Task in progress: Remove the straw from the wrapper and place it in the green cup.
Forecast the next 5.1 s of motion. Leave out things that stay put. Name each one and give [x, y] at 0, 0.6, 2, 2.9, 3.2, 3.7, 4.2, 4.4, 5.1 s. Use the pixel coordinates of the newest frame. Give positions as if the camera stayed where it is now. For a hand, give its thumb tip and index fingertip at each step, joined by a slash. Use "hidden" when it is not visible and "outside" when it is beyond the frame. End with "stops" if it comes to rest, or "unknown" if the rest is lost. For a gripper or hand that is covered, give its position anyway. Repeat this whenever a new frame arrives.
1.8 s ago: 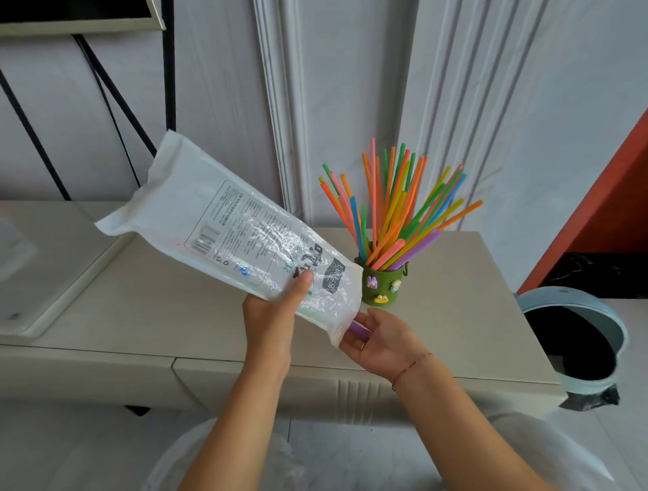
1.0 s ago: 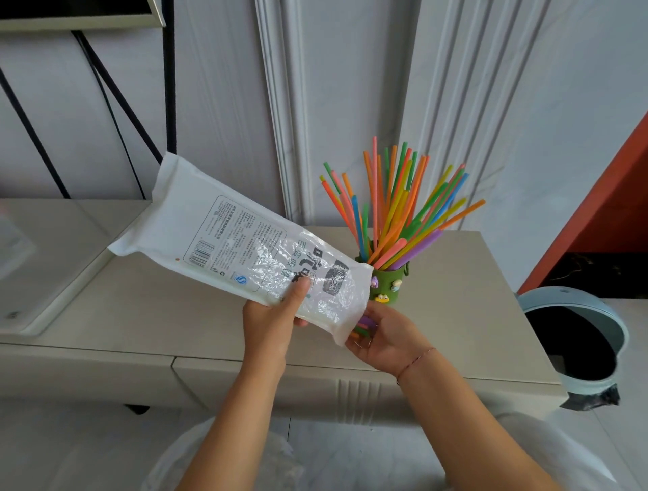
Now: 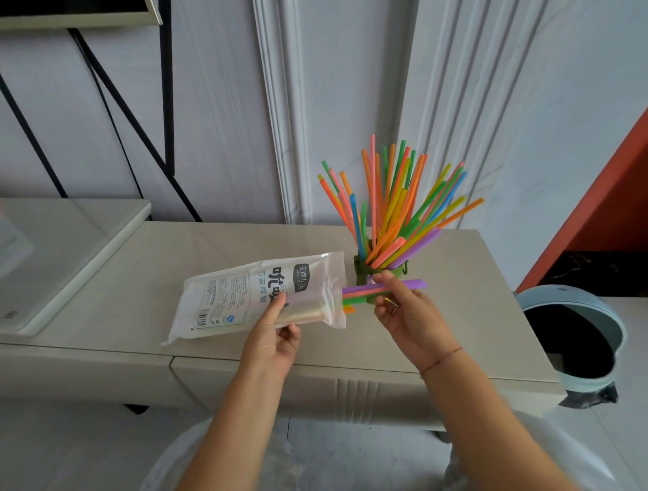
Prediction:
white plastic straw wrapper: [259, 296] [256, 298] [249, 302] [251, 301] [250, 301] [245, 291] [233, 246] [225, 258] [244, 297]
bunch of purple, pink and green straws: [367, 291] [377, 281] [467, 232] [441, 227] [420, 238] stops
bunch of green, yellow and orange straws: hidden hidden [342, 304] [343, 305] [342, 305] [348, 307] [355, 329] [348, 324] [365, 295]
left hand: [290, 291]/[281, 297] [286, 294]/[279, 299] [283, 296]/[277, 302] [285, 295]/[279, 302] [284, 295]/[278, 301] [281, 288]/[274, 291] [299, 279]/[288, 273] [285, 277]/[268, 267] [277, 294]/[268, 292]
right hand: [381, 272]/[369, 278] [403, 268]/[397, 269] [439, 227]/[433, 231] [414, 237]/[414, 257] [401, 254]/[408, 268] [401, 285]/[399, 289] [343, 314]/[336, 317] [345, 312]/[340, 317] [383, 283]/[382, 281]

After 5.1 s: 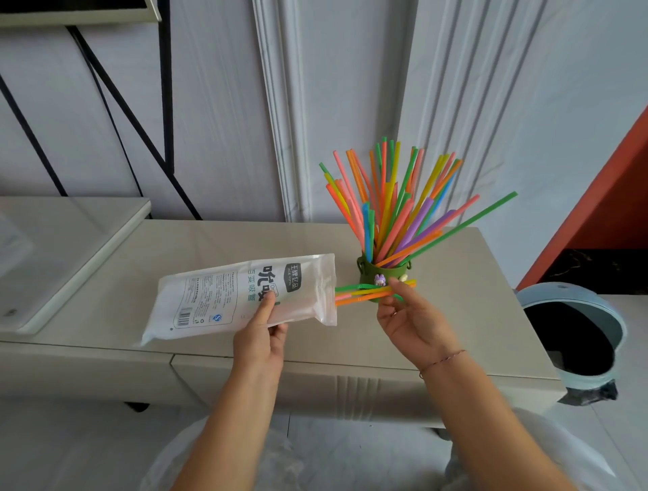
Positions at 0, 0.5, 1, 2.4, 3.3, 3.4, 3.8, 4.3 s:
white plastic straw wrapper: [244, 295] [247, 294] [258, 296] [250, 302] [252, 301] [252, 299] [248, 296] [217, 229]
bunch of green, yellow and orange straws: [364, 293] [375, 291] [402, 274] [489, 217] [437, 227] [435, 226] stops
single pink straw: hidden hidden [355, 297] [344, 297] [349, 299] [349, 297] [349, 294] [357, 331]
left hand: [277, 291]/[268, 290] [280, 290]/[270, 289] [289, 296]/[281, 292] [281, 300]/[274, 301] [284, 297]/[277, 300] [284, 296]/[277, 298] [278, 292]/[271, 293] [292, 270]/[285, 264]
right hand: [383, 280]/[382, 279] [377, 281]/[368, 281] [377, 272]/[364, 272] [453, 219]/[449, 222] [417, 242]/[413, 251] [420, 243]/[413, 252] [408, 257]/[404, 259] [369, 302]/[347, 313]

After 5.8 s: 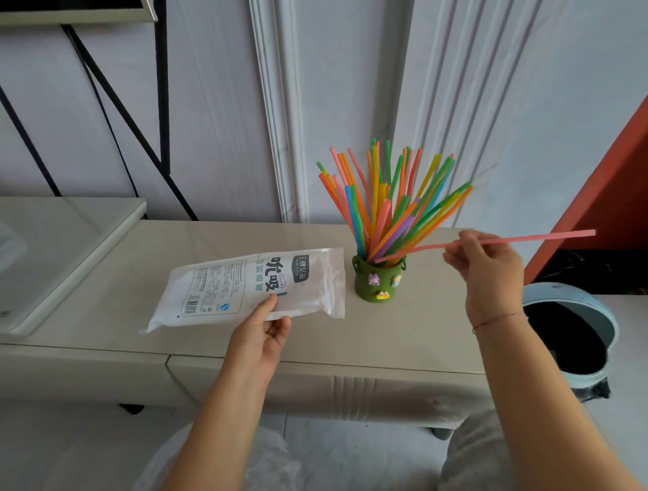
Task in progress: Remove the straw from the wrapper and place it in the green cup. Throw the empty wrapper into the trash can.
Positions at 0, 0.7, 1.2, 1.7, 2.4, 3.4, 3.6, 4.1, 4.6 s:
white plastic straw wrapper: [250, 288] [253, 287] [297, 303] [323, 376] [316, 408] [527, 358] [593, 356] [583, 349] [541, 336]
single pink straw: [488, 241] [438, 233] [436, 224] [436, 224] hidden hidden hidden hidden hidden
left hand: [281, 295]/[275, 292] [281, 296]/[277, 293] [300, 320]/[299, 313] [298, 364]/[307, 358] [278, 352]/[301, 360] [495, 361]/[497, 341] [567, 343]/[555, 327] [542, 282]/[533, 274] [532, 263]/[530, 257]
right hand: [467, 232]/[463, 235] [408, 251]/[405, 256] [386, 296]/[376, 307] [342, 344]/[331, 343] [385, 342]/[353, 353] [568, 356]/[545, 352] [624, 365]/[607, 360] [605, 360]/[603, 361] [549, 340]/[554, 346]

